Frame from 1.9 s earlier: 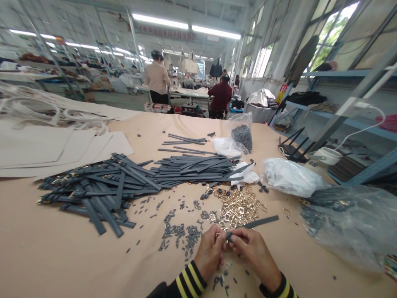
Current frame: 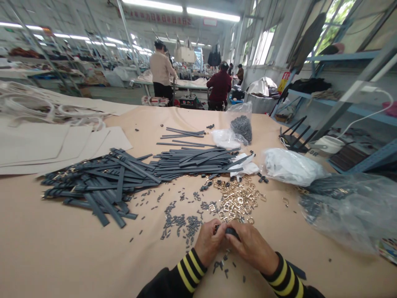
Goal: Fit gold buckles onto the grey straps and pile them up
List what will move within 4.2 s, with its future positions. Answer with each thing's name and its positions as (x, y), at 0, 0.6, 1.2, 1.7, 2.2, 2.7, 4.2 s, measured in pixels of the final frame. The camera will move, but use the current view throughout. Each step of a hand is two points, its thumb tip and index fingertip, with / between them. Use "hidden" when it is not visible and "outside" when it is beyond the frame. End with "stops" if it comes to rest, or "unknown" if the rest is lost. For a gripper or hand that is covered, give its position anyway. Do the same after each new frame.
grey strap: (239, 236) (240, 237) (234, 240) (233, 238) (82, 176) hidden hidden
left hand: (227, 224)/(225, 235) (230, 228)/(229, 238) (230, 237)/(231, 238) (232, 237)/(233, 238) (94, 170)/(94, 167) (178, 174)/(182, 174) (218, 213)/(215, 223)
right hand: (230, 236)/(227, 232) (238, 240)/(243, 250) (235, 242)/(242, 257) (231, 241)/(242, 259) (236, 224)/(238, 236) (237, 218)/(238, 229) (248, 220)/(246, 233)

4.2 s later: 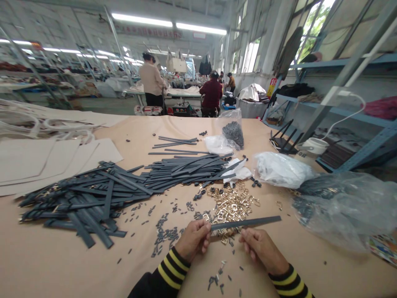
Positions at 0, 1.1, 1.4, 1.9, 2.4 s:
grey strap: (244, 223) (251, 233) (251, 232) (251, 230) (255, 245)
left hand: (212, 224)/(209, 234) (211, 219)/(208, 228) (212, 221)/(208, 231) (213, 221)/(210, 225) (211, 225)/(212, 224)
right hand: (242, 228)/(241, 242) (219, 230)/(214, 225) (217, 229)/(213, 226) (215, 226)/(210, 225) (217, 234)/(218, 241)

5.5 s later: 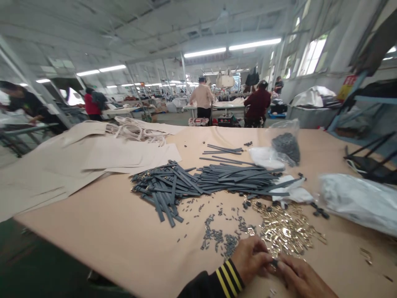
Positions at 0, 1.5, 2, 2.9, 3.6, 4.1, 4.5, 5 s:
grey strap: (275, 264) (287, 231) (286, 235) (270, 242) (272, 245) (279, 263) (273, 257) (271, 256)
gold buckle: hidden hidden (260, 229) (261, 245) (268, 248) (272, 256) (276, 261) (272, 260)
left hand: (273, 261)/(268, 256) (269, 231)/(272, 234) (260, 223)/(259, 228) (264, 240)/(259, 244) (268, 245)/(269, 246) (267, 244)/(266, 244) (278, 257)/(271, 254) (273, 258)/(273, 261)
right hand: (278, 263)/(280, 279) (291, 236)/(286, 239) (285, 240)/(282, 243) (266, 246)/(264, 253) (274, 247)/(268, 249) (282, 265)/(276, 269) (278, 261)/(280, 264) (276, 262)/(274, 265)

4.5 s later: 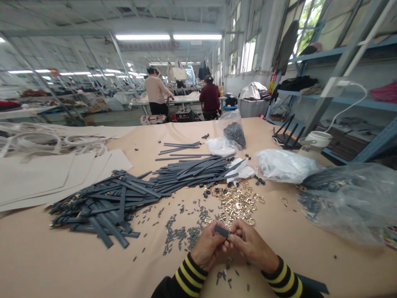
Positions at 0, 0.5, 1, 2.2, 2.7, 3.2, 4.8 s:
grey strap: (226, 234) (226, 233) (224, 234) hidden hidden (226, 243) hidden

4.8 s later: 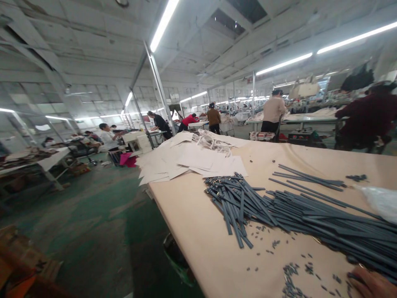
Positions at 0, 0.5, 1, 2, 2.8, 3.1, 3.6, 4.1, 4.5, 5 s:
grey strap: hidden outside outside hidden outside outside outside outside outside (296, 240)

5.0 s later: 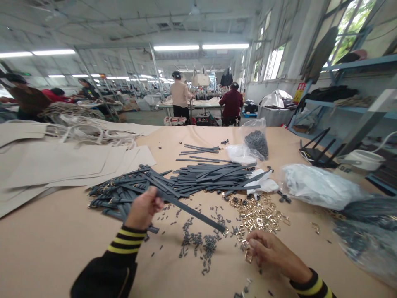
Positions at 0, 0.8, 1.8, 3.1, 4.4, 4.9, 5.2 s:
grey strap: hidden (219, 202) (273, 252) (296, 243) (289, 252) (279, 248) (277, 244)
left hand: (158, 190)/(155, 198) (221, 212)/(225, 217) (227, 225)/(235, 227) (248, 245)/(256, 251) (240, 234)/(236, 241) stops
right hand: (248, 241)/(248, 247) (248, 210)/(240, 210) (260, 249)/(257, 240) (304, 229)/(306, 229) (287, 252)/(279, 249) (283, 252)/(274, 253) (272, 255)/(264, 259)

